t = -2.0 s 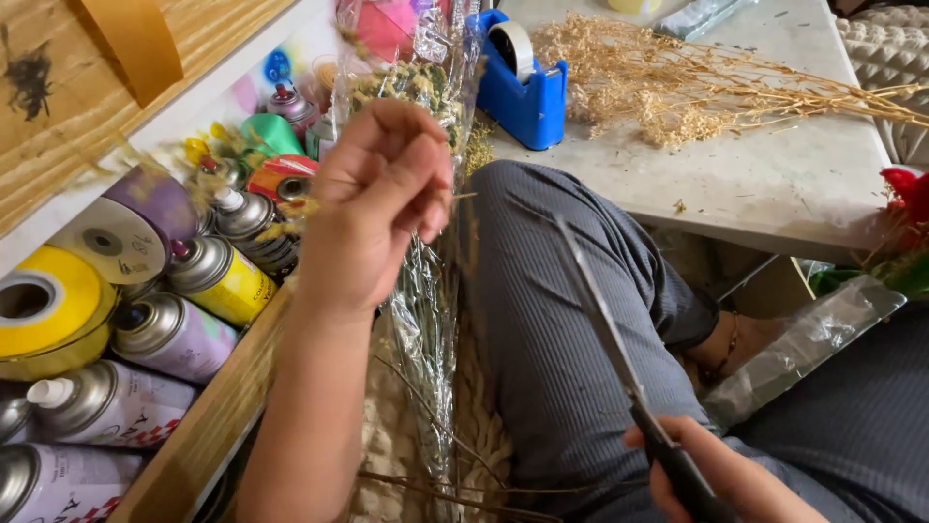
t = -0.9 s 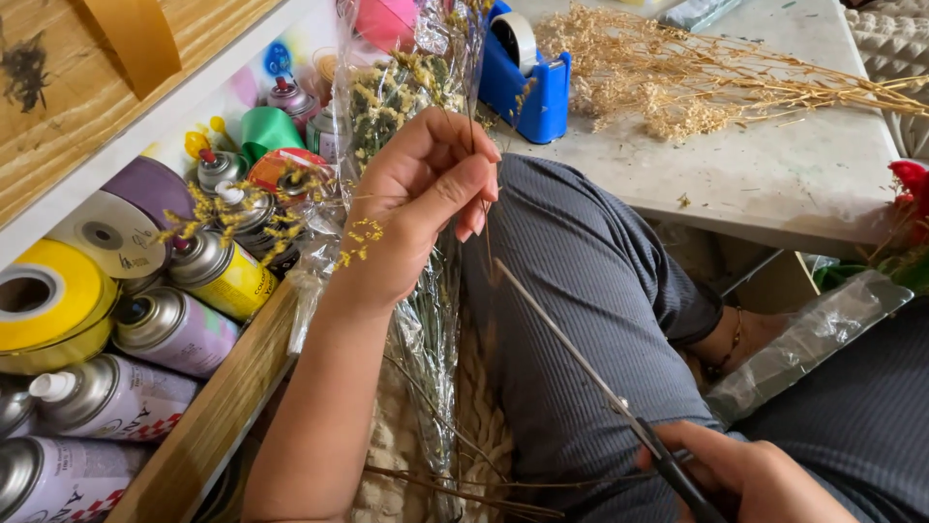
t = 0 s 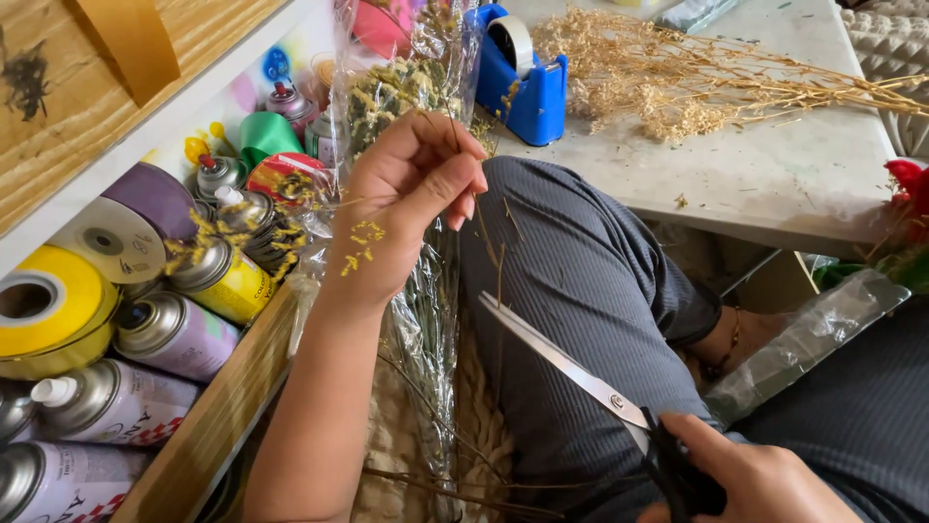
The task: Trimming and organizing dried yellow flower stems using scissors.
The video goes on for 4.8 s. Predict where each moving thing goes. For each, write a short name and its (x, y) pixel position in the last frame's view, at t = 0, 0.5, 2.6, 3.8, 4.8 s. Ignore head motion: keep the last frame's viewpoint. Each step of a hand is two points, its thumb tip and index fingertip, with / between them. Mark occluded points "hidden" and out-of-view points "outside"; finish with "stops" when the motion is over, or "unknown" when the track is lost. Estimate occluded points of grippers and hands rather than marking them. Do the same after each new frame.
black-handled scissors: (618, 402) (615, 429) (734, 438) stops
thin sprig of small yellow flowers: (363, 203) (356, 183) hidden hidden hidden
red flower arrangement in wrapped foam block: (852, 305) (852, 305) (904, 299) (724, 263) (708, 238)
left hand: (472, 162)/(477, 155) (459, 141)/(465, 135) (865, 347)/(794, 297) (683, 299)/(657, 295) (666, 278)/(631, 262)
right hand: (656, 517)/(669, 421) (719, 508)/(661, 407) outside outside unknown

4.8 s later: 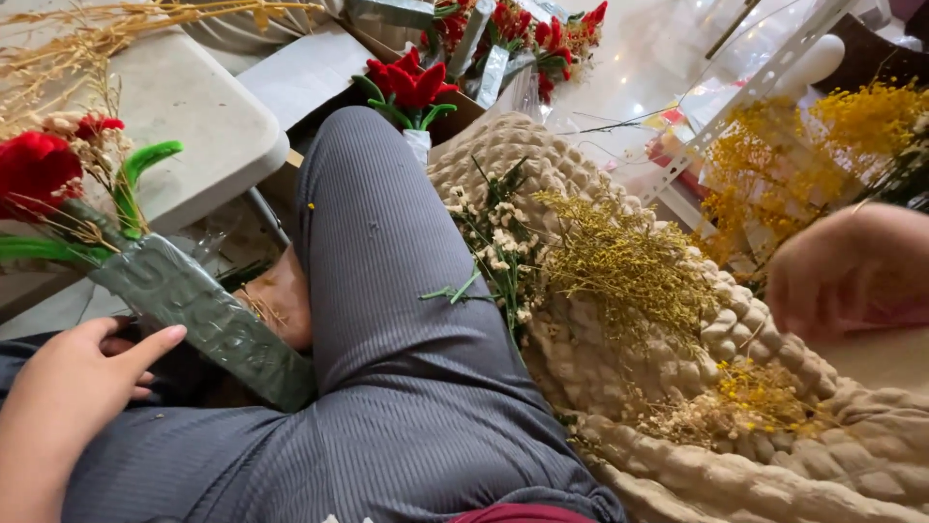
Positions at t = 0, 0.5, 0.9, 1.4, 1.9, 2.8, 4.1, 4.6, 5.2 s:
red flower arrangement in wrapped foam block: (152, 279) (240, 259) (299, 235) stops
bunch of tan dried flowers: (51, 58) (51, 58) (51, 58) (51, 58) (51, 58) (51, 58) hidden hidden outside
left hand: (173, 337)/(135, 345) (237, 341)/(203, 323) outside outside unknown

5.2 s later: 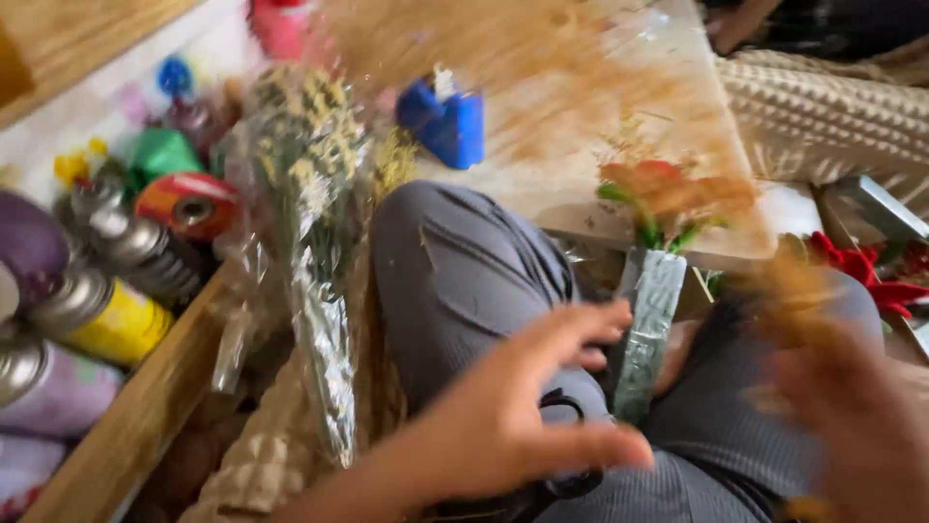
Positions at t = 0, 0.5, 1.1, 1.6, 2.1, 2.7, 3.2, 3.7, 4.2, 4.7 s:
bunch of tan dried flowers: (610, 102) (505, 218) (701, 11) (776, 472) (758, 380) (739, 388) (720, 390) (778, 398) (674, 329) (690, 351)
left hand: (625, 449)/(618, 306) (562, 282)/(588, 254) (746, 15)/(741, 90) (561, 465)/(566, 458) (587, 353)/(572, 357) (549, 375)/(557, 351) (478, 400)/(485, 379) (553, 448)/(546, 431) (491, 359)/(472, 377) (464, 426)/(465, 396)
right hand: (811, 336)/(781, 330) (625, 436)/(631, 398) (631, 456)/(671, 347) outside/(593, 486) (637, 467)/(620, 448) (639, 431)/(632, 406) (620, 470)/(611, 410) (674, 458)/(669, 436) (636, 464)/(630, 410) (671, 416)/(671, 396)

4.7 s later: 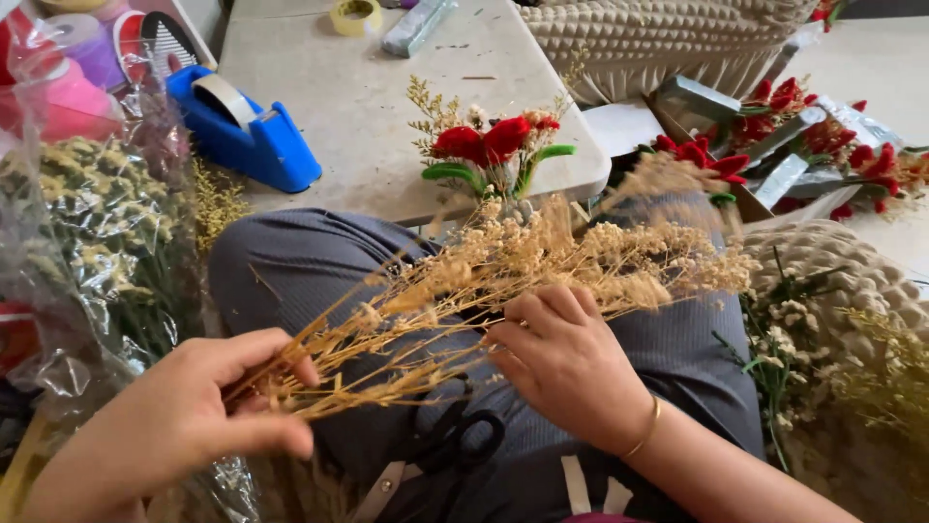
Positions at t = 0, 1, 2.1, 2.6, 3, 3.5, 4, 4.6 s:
bunch of tan dried flowers: (479, 291) (365, 273) (366, 200) (263, 202) (122, 106) (273, 187) stops
forked tan dried flower branch: hidden (739, 338) hidden hidden hidden (568, 298) (587, 317) (567, 325)
left hand: (303, 434)/(306, 403) (230, 291)/(217, 296) (236, 302)/(243, 250) (92, 359)/(91, 311) (134, 196)/(115, 180) (405, 259)/(412, 260) (449, 324)/(458, 329) (408, 257)/(414, 243)
right hand: (494, 354)/(489, 336) (553, 432)/(626, 441) unknown

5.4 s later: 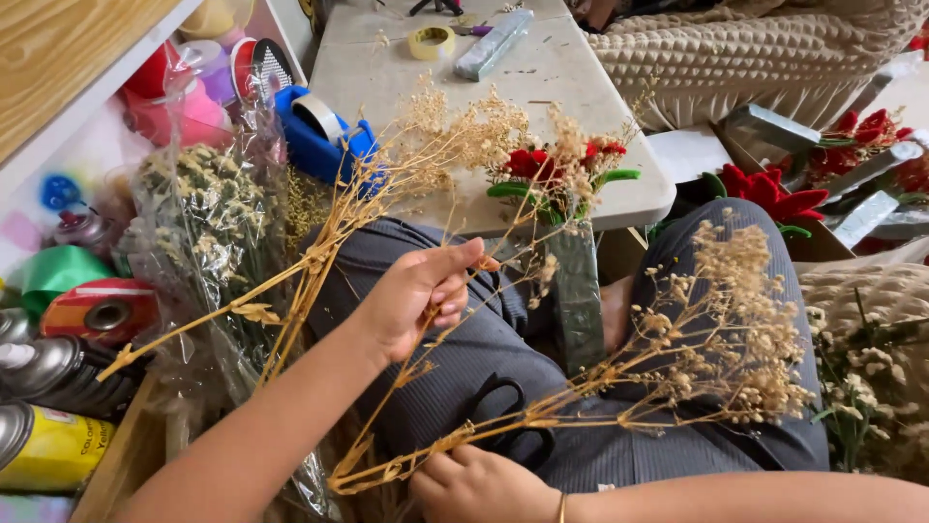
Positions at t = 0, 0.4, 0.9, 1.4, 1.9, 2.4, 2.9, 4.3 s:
black-handled scissors: (486, 436) (462, 473) (535, 505) (690, 415) (626, 405) (587, 408) (623, 432) (584, 467)
forked tan dried flower branch: (595, 378) (573, 363) (553, 365) (563, 378) (573, 375) (565, 372) (556, 393) (548, 402)
left hand: (472, 243)/(490, 268) (482, 250)/(490, 246) (501, 253)/(498, 255) (526, 295)/(524, 295) (535, 317)/(537, 310) (538, 333)/(521, 328) (522, 313)/(514, 330) (495, 372)/(492, 366)
right hand: (431, 497)/(431, 489) (464, 470)/(462, 451) (622, 518)/(597, 482) (791, 486)/(760, 437) outside/(726, 441) (689, 515)/(700, 474) outside/(714, 486) outside/(685, 516)

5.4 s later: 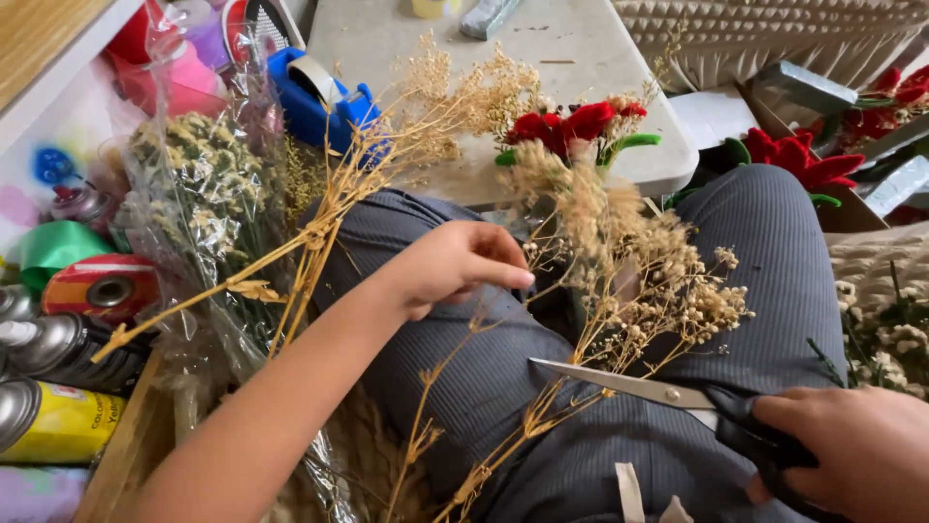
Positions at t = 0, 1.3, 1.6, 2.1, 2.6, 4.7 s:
black-handled scissors: (672, 395) (662, 377) (656, 383) (625, 385) (607, 391) (866, 350)
forked tan dried flower branch: (573, 363) (574, 369) (572, 368) (566, 377) (555, 384) (555, 384)
small tan dried flower sprigs: (559, 211) (495, 133) (493, 132) (529, 151) (559, 208) (630, 105)
left hand: (524, 283)/(518, 275) (499, 229)/(504, 199) (500, 243)/(485, 220) (511, 263)/(509, 241) (545, 294)/(528, 303) (662, 209)/(653, 214)
right hand: (790, 485)/(776, 453) (746, 464)/(726, 487) (742, 500)/(728, 487) (730, 489)/(713, 449) (719, 496)/(709, 438) outside

